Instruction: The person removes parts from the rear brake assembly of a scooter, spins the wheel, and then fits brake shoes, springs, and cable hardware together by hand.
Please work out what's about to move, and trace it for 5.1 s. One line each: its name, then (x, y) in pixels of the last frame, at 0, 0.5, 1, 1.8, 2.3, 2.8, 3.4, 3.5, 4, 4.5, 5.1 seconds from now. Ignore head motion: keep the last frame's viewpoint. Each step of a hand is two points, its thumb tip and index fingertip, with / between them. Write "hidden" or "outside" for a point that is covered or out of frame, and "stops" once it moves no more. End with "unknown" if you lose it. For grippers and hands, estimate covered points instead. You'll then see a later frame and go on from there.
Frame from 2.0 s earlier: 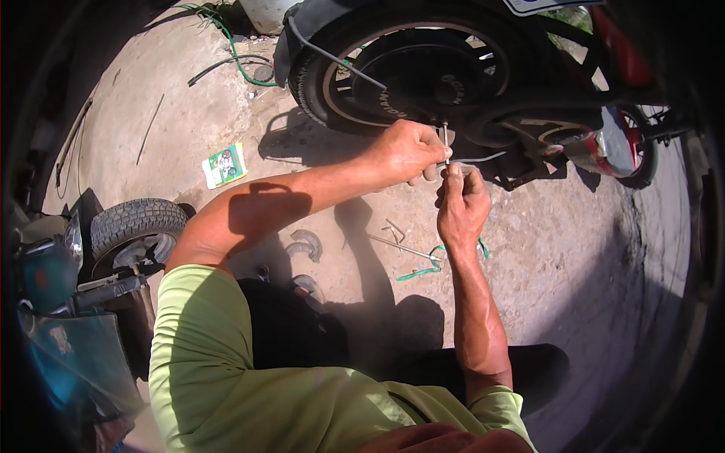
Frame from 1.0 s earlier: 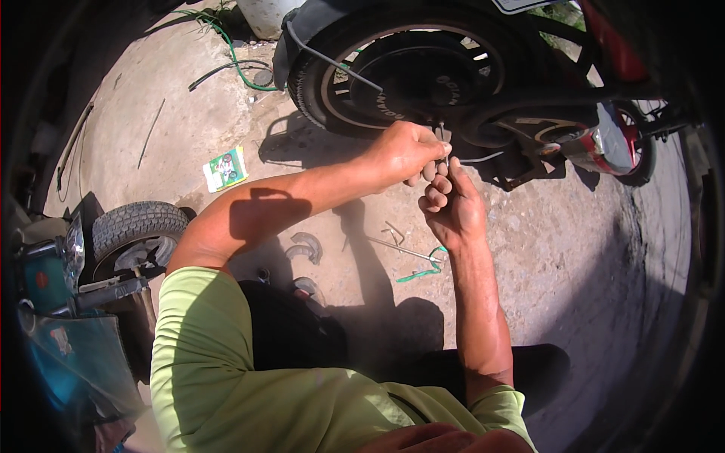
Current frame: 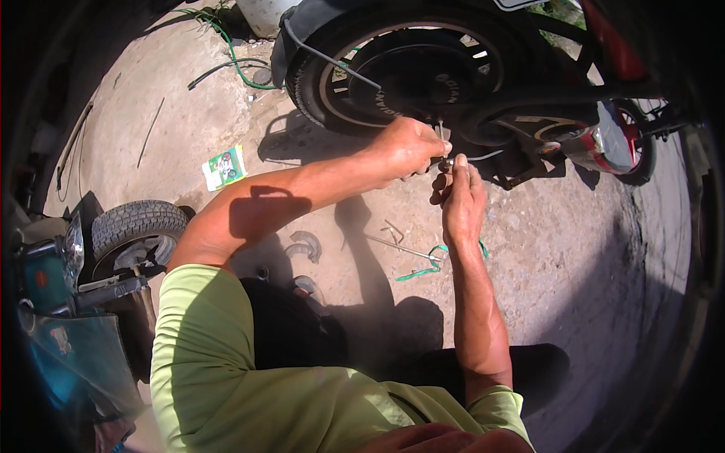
left hand: (448, 147)/(441, 160) (449, 142)/(443, 153) (446, 142)/(440, 150) (441, 134)/(434, 149) (441, 136)/(435, 149) (440, 135)/(435, 147) (439, 133)/(438, 146) (438, 133)/(436, 144) (433, 132)/(431, 142) (443, 137)/(440, 144) (441, 135)/(438, 145)
right hand: (461, 156)/(441, 175) (459, 158)/(445, 169) (456, 160)/(436, 171) (456, 157)/(442, 167) (437, 163)/(442, 180) (434, 163)/(445, 175) (444, 164)/(446, 177) (436, 164)/(444, 183) (445, 156)/(425, 174) (452, 167)/(437, 171) (454, 154)/(430, 161)

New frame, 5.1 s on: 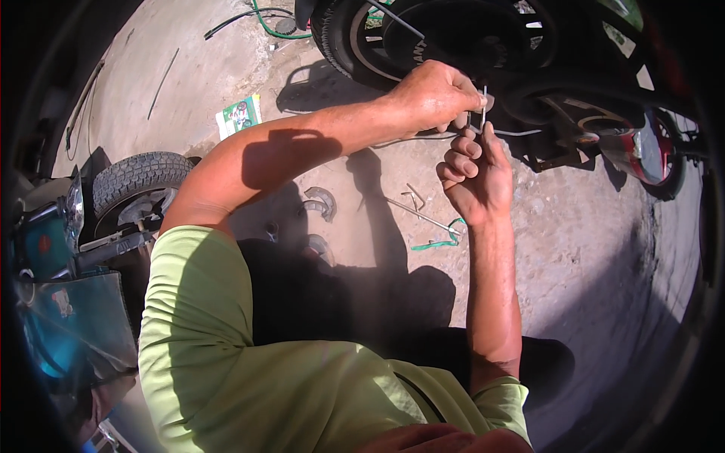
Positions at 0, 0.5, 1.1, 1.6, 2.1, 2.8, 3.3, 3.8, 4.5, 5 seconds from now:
L-shaped metal hex key: (484, 111) (482, 107) (484, 109) (484, 110) (487, 112) (485, 111) (486, 108) (485, 114) (462, 140) (457, 152)
left hand: (482, 100)/(477, 112) (462, 93)/(454, 99) (457, 92)/(447, 100) (451, 93)/(434, 107) (449, 101)/(440, 107) (452, 98)/(439, 108) (448, 103)/(434, 114) (440, 138)/(432, 143) (431, 150)/(427, 152) (459, 140)/(457, 148)
right hand: (494, 124)/(468, 127) (479, 123)/(487, 131) (480, 127)/(494, 143) (484, 127)/(484, 138) (505, 124)/(466, 135) (480, 123)/(486, 134) (487, 124)/(488, 139) (490, 123)/(478, 141) (484, 126)/(485, 137) (481, 130)/(476, 131)

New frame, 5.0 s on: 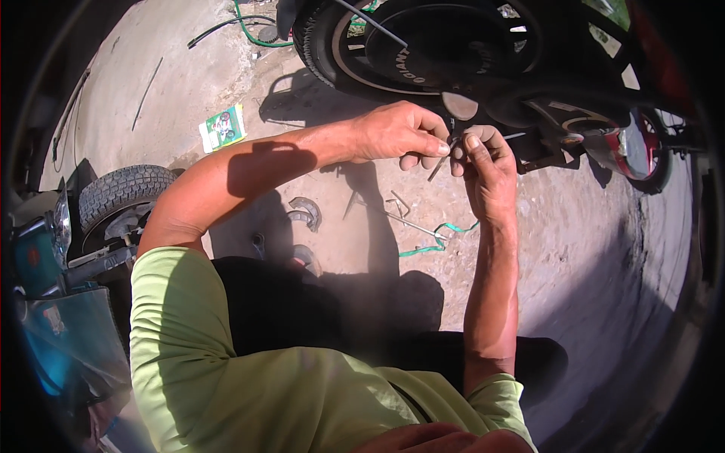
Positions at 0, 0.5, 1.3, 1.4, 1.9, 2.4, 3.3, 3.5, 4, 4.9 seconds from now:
L-shaped metal hex key: (443, 160) (453, 126) (450, 108) (450, 107) (452, 103) (446, 102) (483, 112) (476, 112) (476, 154) (462, 111)
left hand: (445, 148)/(443, 156) (448, 137)/(448, 130) (439, 109)/(432, 108) (438, 109)/(431, 110) (440, 105)/(433, 99) (426, 102)/(422, 99) (472, 114)/(480, 99) (468, 115)/(474, 101) (478, 147)/(461, 151) (464, 117)/(455, 130)
right hand: (468, 138)/(463, 138) (463, 126)/(458, 134) (470, 104)/(466, 114) (470, 103)/(465, 114) (470, 97)/(466, 106) (467, 94)/(464, 110) (503, 112)/(491, 118) (492, 118)/(483, 122) (488, 119)/(483, 138) (458, 129)/(455, 154)

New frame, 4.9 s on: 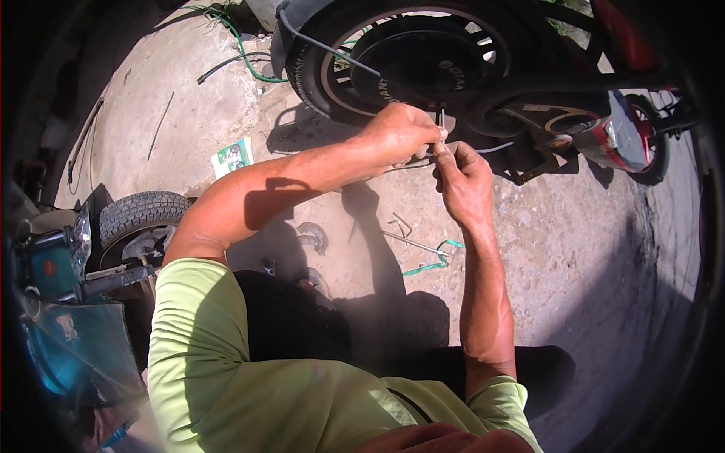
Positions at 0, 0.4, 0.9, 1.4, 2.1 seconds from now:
right hand: (439, 145)/(440, 168) (436, 148)/(448, 163) (440, 145)/(447, 166) (449, 140)/(438, 151) (460, 138)/(454, 148)

